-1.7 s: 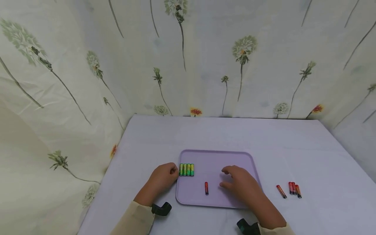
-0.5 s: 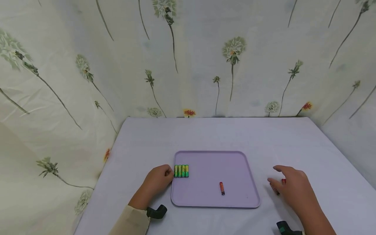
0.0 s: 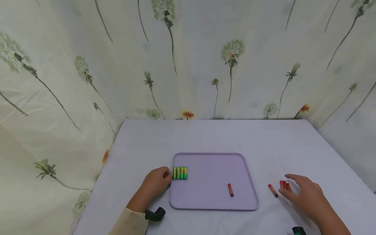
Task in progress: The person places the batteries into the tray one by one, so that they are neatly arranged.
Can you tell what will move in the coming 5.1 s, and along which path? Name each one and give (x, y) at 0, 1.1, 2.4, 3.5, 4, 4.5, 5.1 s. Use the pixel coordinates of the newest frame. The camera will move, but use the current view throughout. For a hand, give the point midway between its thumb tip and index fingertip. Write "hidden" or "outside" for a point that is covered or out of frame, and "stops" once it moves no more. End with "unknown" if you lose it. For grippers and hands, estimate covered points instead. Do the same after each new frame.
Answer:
red battery: (231, 190) (231, 190) (231, 190) (231, 190) (231, 190) (255, 191) (256, 196)
red battery: (288, 187) (289, 188) (278, 176) (249, 183) (248, 185) (249, 191) (251, 198)
right hand: (285, 180) (291, 186) (279, 174) (252, 181) (250, 183) (251, 189) (252, 197)

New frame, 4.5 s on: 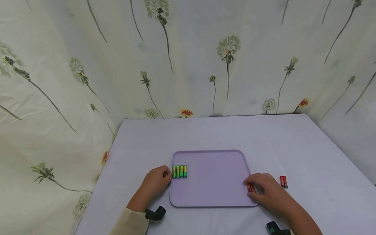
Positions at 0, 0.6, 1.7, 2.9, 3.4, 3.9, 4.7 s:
red battery: (249, 187) (251, 194) stops
right hand: (250, 186) (252, 193) (261, 184) (289, 177) stops

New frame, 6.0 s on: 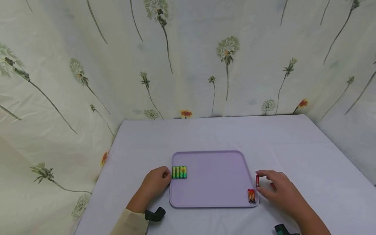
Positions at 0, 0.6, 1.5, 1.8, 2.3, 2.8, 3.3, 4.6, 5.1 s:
red battery: (257, 181) (244, 190) (246, 196) stops
right hand: (260, 178) (247, 188) (249, 195) (250, 195) (252, 192) (276, 179) (283, 180) stops

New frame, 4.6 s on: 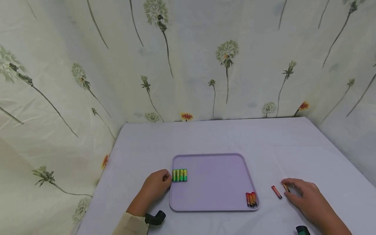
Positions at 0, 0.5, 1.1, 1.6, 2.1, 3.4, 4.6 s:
red battery: (286, 188) (287, 188) (286, 189) (286, 188) (280, 182) (243, 192) (246, 199)
right hand: (286, 185) (285, 185) (288, 186) (286, 186) (280, 181) (245, 191) (249, 198)

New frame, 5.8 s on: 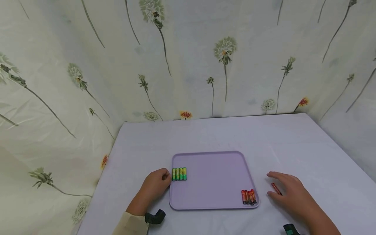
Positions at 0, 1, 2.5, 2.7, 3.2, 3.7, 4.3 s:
red battery: (276, 189) (276, 188) (274, 184) (269, 182) (256, 180) (242, 187) (241, 196)
right hand: (270, 181) (276, 186) (273, 183) (269, 181) (256, 178) (244, 187) (242, 196)

